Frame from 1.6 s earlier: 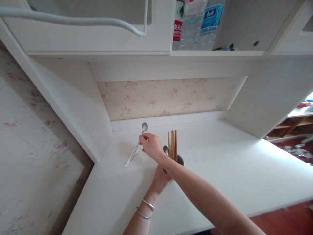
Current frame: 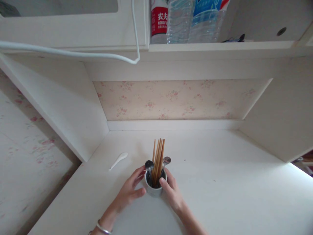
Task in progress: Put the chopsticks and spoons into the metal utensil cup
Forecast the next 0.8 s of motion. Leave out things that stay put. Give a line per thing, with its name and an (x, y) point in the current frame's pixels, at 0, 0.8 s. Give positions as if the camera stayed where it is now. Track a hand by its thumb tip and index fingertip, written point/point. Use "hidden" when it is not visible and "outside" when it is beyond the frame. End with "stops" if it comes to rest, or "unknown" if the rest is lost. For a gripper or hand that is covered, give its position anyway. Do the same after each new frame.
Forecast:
white ceramic spoon: (119, 160) (123, 153)
left hand: (145, 189)/(147, 166) (125, 156)/(124, 158)

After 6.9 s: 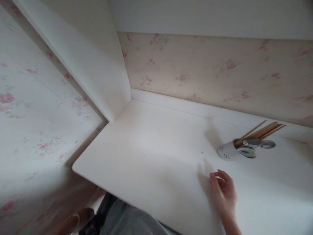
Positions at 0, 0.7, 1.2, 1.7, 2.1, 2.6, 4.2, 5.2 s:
metal utensil cup: (228, 151) (228, 151) (228, 151) (228, 151) (228, 151) (228, 151) hidden (164, 167)
white ceramic spoon: (246, 152) (246, 152) (246, 152) (246, 152) (246, 152) (246, 152) hidden (148, 136)
bunch of wooden chopsticks: (259, 133) (259, 133) (259, 133) (259, 133) (259, 133) (259, 133) hidden (149, 143)
right hand: (212, 175)/(218, 171) (221, 176)/(221, 192) (208, 174)/(206, 186) (206, 174)/(203, 182) (205, 174)/(203, 183) (206, 175)/(203, 185) unknown

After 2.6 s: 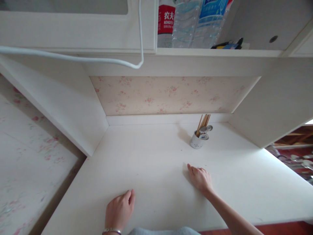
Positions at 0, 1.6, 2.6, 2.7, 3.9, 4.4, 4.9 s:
metal utensil cup: (197, 140) hidden (155, 172) (153, 175) (177, 175) (171, 144) (155, 132)
white ceramic spoon: (203, 137) hidden (135, 153) (135, 153) (144, 133) (142, 131) (140, 133)
bunch of wooden chopsticks: (203, 123) hidden (141, 158) (141, 160) (124, 154) (124, 149) (123, 144)
left hand: (132, 192)/(130, 202) (143, 155)/(145, 156) (132, 149)/(138, 149) (132, 147)/(140, 149) (143, 134)/(143, 131) (138, 132)/(142, 129) (130, 127)/(128, 125)

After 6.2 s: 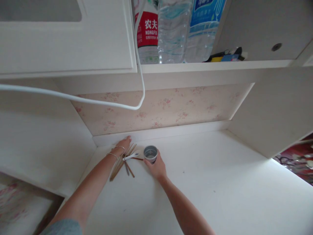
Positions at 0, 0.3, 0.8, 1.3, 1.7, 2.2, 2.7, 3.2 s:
metal utensil cup: (151, 155) (151, 154) (150, 156) (147, 151) stops
left hand: (132, 143)/(131, 140) (121, 142)/(118, 142) (113, 152)/(113, 151) (127, 176)/(131, 172) (122, 176)/(124, 172) (114, 174)/(122, 168) (119, 181)/(124, 176) (132, 186)/(136, 177)
right hand: (146, 160)/(155, 148) (146, 160)/(155, 148) (146, 161)/(154, 149) (146, 156)/(156, 145) (161, 183)/(163, 175) (162, 187)/(161, 182) (158, 182)/(157, 174) (148, 162)/(147, 155)

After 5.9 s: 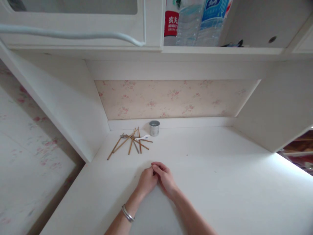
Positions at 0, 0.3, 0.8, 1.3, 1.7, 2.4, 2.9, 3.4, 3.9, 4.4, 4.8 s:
metal utensil cup: (155, 128) (155, 128) (155, 128) (155, 128) (155, 128) (155, 128) (155, 128) (155, 128) (155, 128) (153, 126) (158, 142)
white ceramic spoon: (143, 137) (143, 137) (143, 137) (143, 137) (143, 137) (147, 135) (145, 137) (139, 159) (135, 176) (138, 174) (140, 172)
bunch of wooden chopsticks: (133, 142) (133, 142) (133, 142) (133, 142) (133, 140) (136, 142) (134, 145) (130, 163) (127, 178) (129, 177) (130, 176)
left hand: (156, 173)/(161, 170) (157, 173)/(162, 171) (156, 172)/(161, 170) (157, 173)/(163, 170) (145, 140)/(142, 136) (143, 135)/(139, 133) (141, 138)/(140, 137) (133, 162)/(133, 157) (127, 180)/(128, 170) (131, 178)/(131, 168) (133, 175)/(133, 166)
right hand: (154, 166)/(152, 165) (154, 168)/(152, 166) (154, 167)/(152, 166) (155, 167)/(153, 166) (160, 157)/(158, 157) (160, 159)/(157, 160) (160, 160)/(157, 162) (160, 161)/(158, 163) (153, 136)/(161, 130) (149, 127)/(155, 122) (155, 147)/(160, 136)

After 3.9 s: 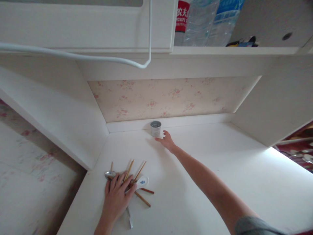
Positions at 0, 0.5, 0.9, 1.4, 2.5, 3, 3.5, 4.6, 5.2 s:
metal utensil cup: (156, 129) (155, 129) (163, 147) (172, 170) stops
white ceramic spoon: (141, 183) (144, 181) (146, 179) (145, 184) (145, 184) (145, 184) (145, 184) (145, 184) hidden
single wooden chopstick: hidden hidden hidden hidden (123, 163) (168, 147) (171, 154) (168, 155) (168, 155)
left hand: (133, 187)/(133, 176) (138, 185)/(135, 174) (139, 182)/(138, 172) (125, 182)/(125, 180) (126, 164)/(124, 161) (171, 150)/(169, 149) (172, 156)/(172, 157) (172, 213)/(173, 219) (172, 224)/(176, 231)
right hand: (156, 139)/(163, 131) (151, 129)/(157, 123) (160, 153)/(164, 140) (170, 179)/(174, 161) (185, 191)/(189, 177) (187, 191)/(187, 179) (186, 192)/(186, 180) (145, 191)/(143, 190) (126, 178)/(131, 178)

